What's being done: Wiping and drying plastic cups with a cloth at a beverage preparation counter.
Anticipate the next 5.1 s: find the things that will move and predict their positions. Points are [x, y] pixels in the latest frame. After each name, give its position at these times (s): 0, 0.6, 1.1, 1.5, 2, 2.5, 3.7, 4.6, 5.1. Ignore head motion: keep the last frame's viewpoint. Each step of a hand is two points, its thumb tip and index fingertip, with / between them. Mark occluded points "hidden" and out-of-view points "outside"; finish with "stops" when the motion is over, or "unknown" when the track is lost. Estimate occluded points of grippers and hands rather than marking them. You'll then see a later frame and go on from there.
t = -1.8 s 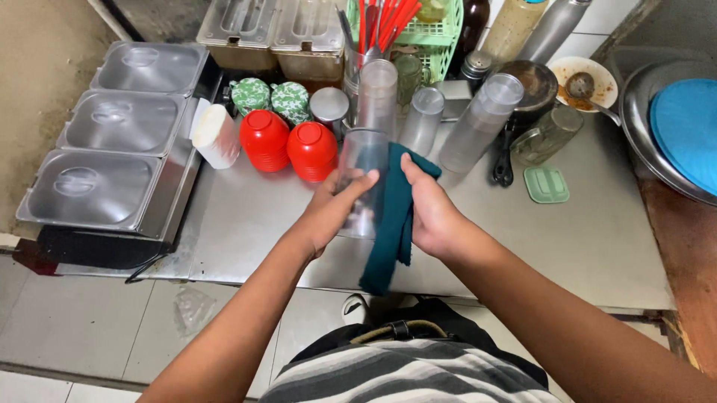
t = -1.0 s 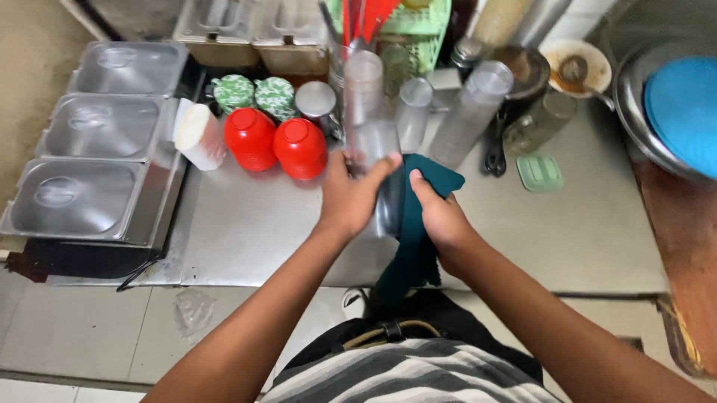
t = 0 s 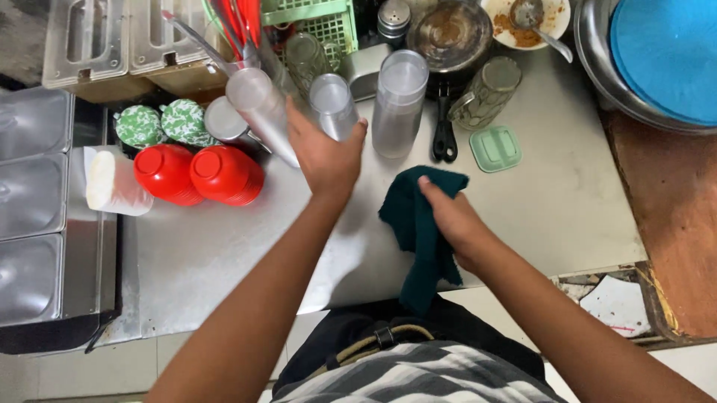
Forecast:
dark teal cloth: [419, 229] [459, 221] [432, 222] [404, 252] [393, 249] [491, 238] [431, 188] [370, 251] [335, 223]
stack of clear plastic cups: [398, 114] [390, 115] [362, 188] [324, 215] [339, 206] [426, 176] [387, 131] [392, 124] [392, 124]
clear plastic cup: [401, 87] [384, 96] [321, 195] [274, 224] [299, 219] [274, 231] [377, 210] [326, 222] [305, 205]
left hand: [362, 121]/[286, 97] [417, 105]/[370, 76] [305, 187]/[297, 183] [252, 217]/[235, 200] [242, 200]/[276, 221] [242, 197]/[243, 206] [396, 165]/[355, 119] [289, 158]/[290, 177] [287, 178]/[289, 172]
right hand: [424, 179]/[413, 191] [461, 169]/[454, 183] [408, 181]/[410, 180] [377, 189]/[373, 193] [350, 217]/[361, 206] [496, 170]/[476, 170] [436, 134]/[420, 146] [316, 206]/[314, 177] [314, 192]/[316, 195]

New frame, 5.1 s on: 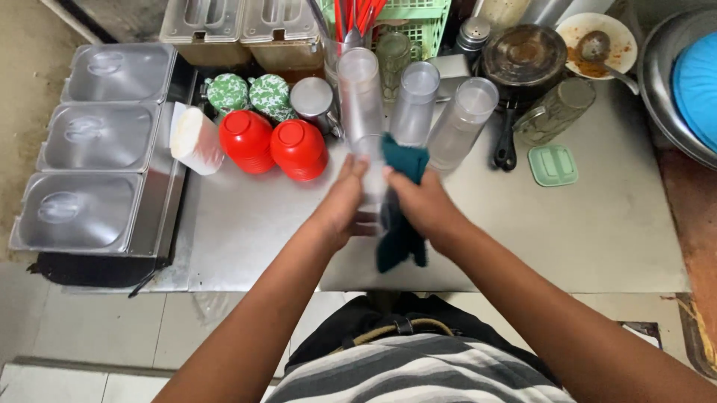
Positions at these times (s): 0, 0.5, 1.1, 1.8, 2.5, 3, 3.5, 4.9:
dark teal cloth: [400, 207] [366, 175] [324, 182] [324, 202] [364, 194] [369, 201] [399, 196] [392, 164]
clear plastic cup: [370, 188] [361, 215] [324, 227] [322, 214] [341, 216] [348, 225] [361, 225] [353, 204]
left hand: [363, 158]/[355, 156] [341, 177]/[359, 193] [316, 186]/[341, 197] [291, 171]/[326, 182] [325, 180]/[354, 193] [342, 195]/[365, 206] [349, 199]/[370, 209] [342, 188]/[366, 196]
right hand: [388, 173]/[384, 179] [355, 181]/[352, 178] [316, 200]/[332, 164] [311, 213]/[318, 185] [349, 199]/[348, 209] [352, 212]/[356, 224] [384, 187]/[372, 193] [381, 157]/[352, 171]

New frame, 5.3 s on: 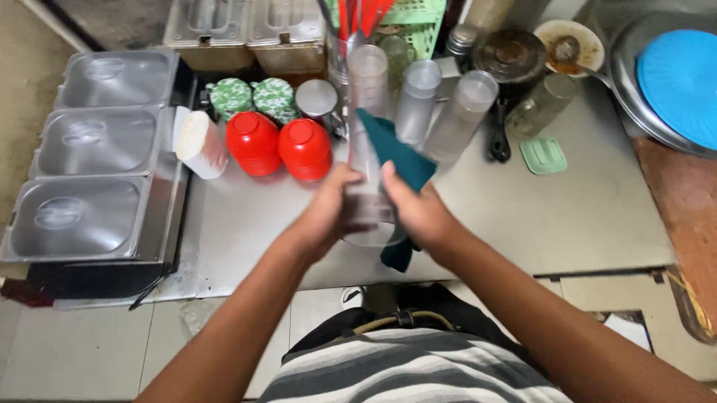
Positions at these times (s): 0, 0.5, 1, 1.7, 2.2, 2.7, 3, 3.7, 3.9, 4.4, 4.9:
dark teal cloth: [398, 157] [404, 135] [428, 156] [404, 176] [417, 161] [417, 151] [431, 126] [416, 166] [414, 146] [411, 175] [408, 153]
clear plastic cup: [370, 196] [383, 194] [386, 207] [370, 195] [383, 176] [368, 181] [379, 200] [370, 197] [384, 210] [373, 174] [375, 191]
left hand: [359, 167]/[380, 179] [370, 160]/[391, 178] [387, 165]/[399, 178] [353, 157]/[367, 178] [393, 168]/[378, 168] [385, 173]/[351, 167] [388, 189]/[385, 191] [368, 233]/[356, 179] [373, 247]/[373, 193] [397, 188]/[365, 140] [360, 156]/[382, 166]
right hand: [389, 167]/[377, 170] [404, 135]/[390, 138] [419, 160]/[397, 157] [396, 181]/[383, 176] [435, 131]/[394, 137] [422, 147]/[393, 139] [436, 129]/[411, 128] [410, 168]/[399, 158] [411, 160]/[410, 153] [433, 145]/[396, 148] [388, 164]/[381, 167]

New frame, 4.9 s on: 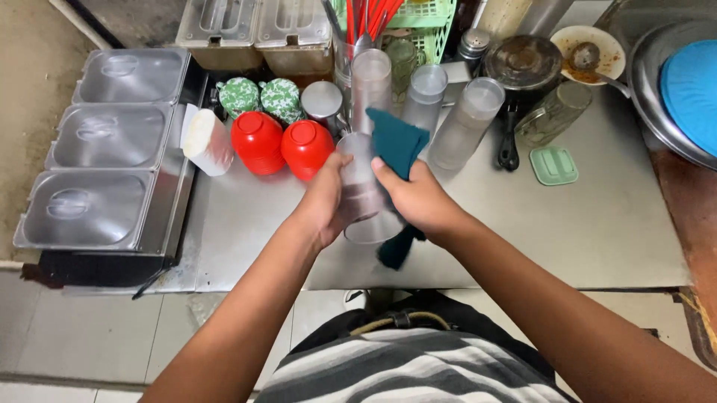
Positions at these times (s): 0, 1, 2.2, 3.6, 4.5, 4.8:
dark teal cloth: [397, 151] [440, 150] [440, 120] [441, 137] [528, 149] [510, 145]
clear plastic cup: [364, 188] [391, 170] [384, 129] [396, 141] [470, 148] [454, 148]
left hand: [349, 152]/[373, 163] [408, 136]/[383, 138] [386, 102]/[391, 110] [393, 126]/[395, 134] [497, 124]/[484, 133] [477, 129]/[467, 136]
right hand: [376, 162]/[371, 165] [419, 148]/[405, 148] [429, 133]/[412, 123] [454, 124]/[420, 133] [512, 157]/[503, 152] [491, 156]/[482, 157]

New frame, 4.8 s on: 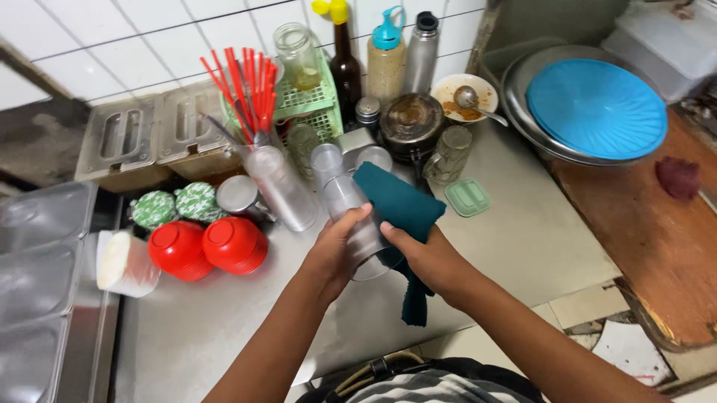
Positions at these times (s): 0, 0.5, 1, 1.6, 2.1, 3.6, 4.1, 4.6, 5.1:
dark teal cloth: [401, 210] [248, 267] [248, 260] [288, 258] [273, 275] [317, 280] [347, 205] [297, 263] [307, 266]
clear plastic cup: [355, 225] [241, 303] [247, 303] [281, 279] [273, 279] [289, 241] [283, 256] [264, 270] [283, 298]
left hand: [365, 206]/[367, 209] [208, 272]/[240, 267] [208, 284]/[249, 284] [248, 251]/[273, 254] [245, 254]/[281, 244] [281, 234]/[316, 247] [269, 237]/[289, 248] [247, 257]/[281, 247] [263, 281]/[289, 276]
right hand: [385, 226]/[385, 224] [242, 295]/[253, 291] [245, 260]/[241, 264] [280, 281]/[266, 259] [275, 313]/[273, 265] [317, 288]/[315, 265] [337, 211]/[328, 204] [294, 283]/[286, 255] [294, 285]/[290, 275]

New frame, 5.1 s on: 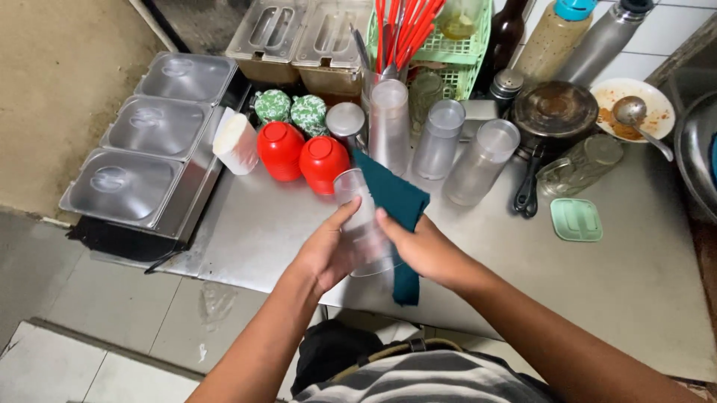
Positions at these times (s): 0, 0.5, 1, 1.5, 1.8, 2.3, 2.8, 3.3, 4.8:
dark teal cloth: [397, 204] [396, 206] [399, 198] [428, 182] [390, 192] [366, 216] [415, 186] [409, 199] [433, 174]
clear plastic cup: [363, 222] [369, 208] [369, 221] [381, 199] [369, 219] [359, 259] [384, 220] [373, 213] [389, 205]
left hand: [354, 198]/[374, 206] [366, 186]/[376, 197] [349, 181]/[356, 193] [375, 178]/[382, 171] [355, 182]/[380, 197] [346, 201]/[377, 207] [363, 179]/[400, 198] [356, 184]/[375, 194] [368, 169]/[396, 175]
right hand: [380, 214]/[376, 206] [384, 214]/[381, 208] [389, 205]/[384, 198] [416, 179]/[388, 186] [380, 213]/[392, 178] [365, 254]/[365, 203] [409, 192]/[389, 194] [399, 210]/[380, 207] [418, 177]/[394, 179]

